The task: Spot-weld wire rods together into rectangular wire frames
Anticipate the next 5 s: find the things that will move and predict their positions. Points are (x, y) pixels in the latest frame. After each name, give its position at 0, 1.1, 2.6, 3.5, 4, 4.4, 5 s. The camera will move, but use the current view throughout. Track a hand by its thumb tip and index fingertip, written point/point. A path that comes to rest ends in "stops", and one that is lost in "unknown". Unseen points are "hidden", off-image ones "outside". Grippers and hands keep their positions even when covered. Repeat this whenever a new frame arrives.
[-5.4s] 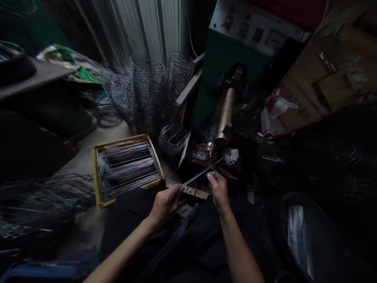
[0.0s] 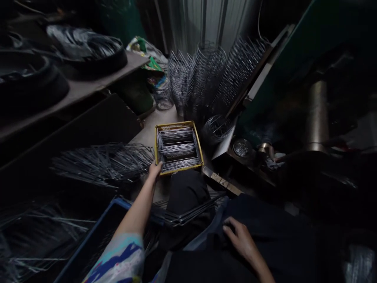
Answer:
rectangular wire frame: hidden hidden hidden (244, 219) (242, 216) (242, 217) (261, 229)
straight wire rod: hidden hidden hidden (301, 227) (285, 224) (287, 226) (244, 213)
left hand: (163, 154)/(163, 158) (216, 203)/(201, 191) unknown
right hand: (225, 225)/(223, 227) (370, 282)/outside outside/(375, 282) outside/(300, 247) (286, 281)/(282, 240) outside/(282, 242) outside/(246, 240)

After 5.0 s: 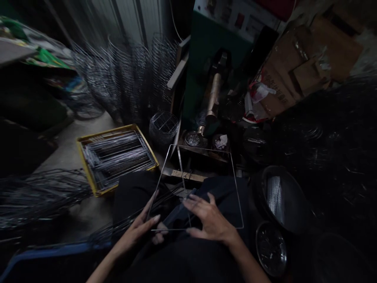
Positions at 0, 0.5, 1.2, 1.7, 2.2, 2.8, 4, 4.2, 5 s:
rectangular wire frame: (199, 189) (200, 185) (201, 186) (200, 182) (201, 134) (199, 110) (204, 168) hidden hidden
straight wire rod: (183, 182) (201, 181) (204, 183) (204, 180) (203, 134) (201, 110) hidden hidden hidden
left hand: (162, 214)/(154, 197) (162, 216)/(155, 197) (162, 223)/(158, 198) (164, 218)/(162, 196) (172, 159)/(166, 144) (175, 128)/(168, 117) unknown
right hand: (192, 232)/(186, 201) (202, 230)/(198, 200) (210, 233)/(201, 202) (208, 228)/(200, 198) (202, 168)/(204, 147) (206, 136)/(209, 130) (251, 205)/(246, 207) (282, 199)/(275, 197) unknown

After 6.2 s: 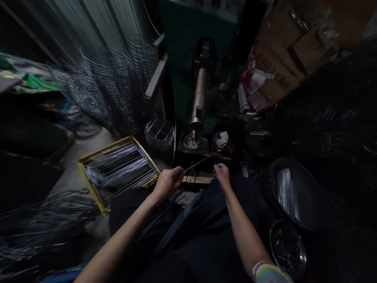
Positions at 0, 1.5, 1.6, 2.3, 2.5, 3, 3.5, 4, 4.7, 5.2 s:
rectangular wire frame: (194, 166) (190, 148) (190, 148) (189, 149) (188, 149) (187, 148) (186, 150) (184, 150) (188, 146) (79, 181)
short metal pin: (215, 166) (196, 147) (196, 147) (195, 146) (195, 146) (195, 145) hidden hidden hidden hidden
left hand: (184, 172)/(183, 177) (176, 167)/(178, 169) (175, 167)/(177, 169) (175, 166)/(177, 168) (175, 165)/(177, 167) (175, 164)/(177, 166) (183, 163)/(185, 165) (182, 160)/(184, 163) (181, 157)/(182, 159) (91, 178)/(92, 180)
right hand: (212, 165)/(212, 168) (195, 148)/(197, 151) (195, 148)/(197, 151) (194, 147)/(197, 150) (194, 147)/(196, 149) (195, 146)/(197, 149) (200, 143)/(203, 148) (199, 142)/(202, 148) (200, 142)/(203, 148) (198, 190)/(204, 193)

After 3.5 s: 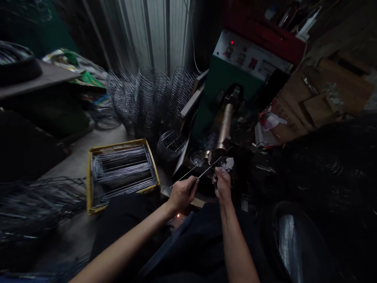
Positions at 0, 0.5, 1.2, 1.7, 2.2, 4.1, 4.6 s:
rectangular wire frame: (201, 171) (199, 170) (204, 167) (100, 174) hidden hidden hidden
left hand: (197, 182)/(197, 185) (197, 179)/(197, 183) (196, 176)/(196, 179) (110, 174)/(110, 177) unknown
right hand: (216, 167)/(216, 172) (215, 166)/(215, 172) (216, 166)/(216, 172) (201, 215)/(205, 220) (196, 218)/(199, 222) (291, 249)/(292, 252) (287, 240)/(287, 244)

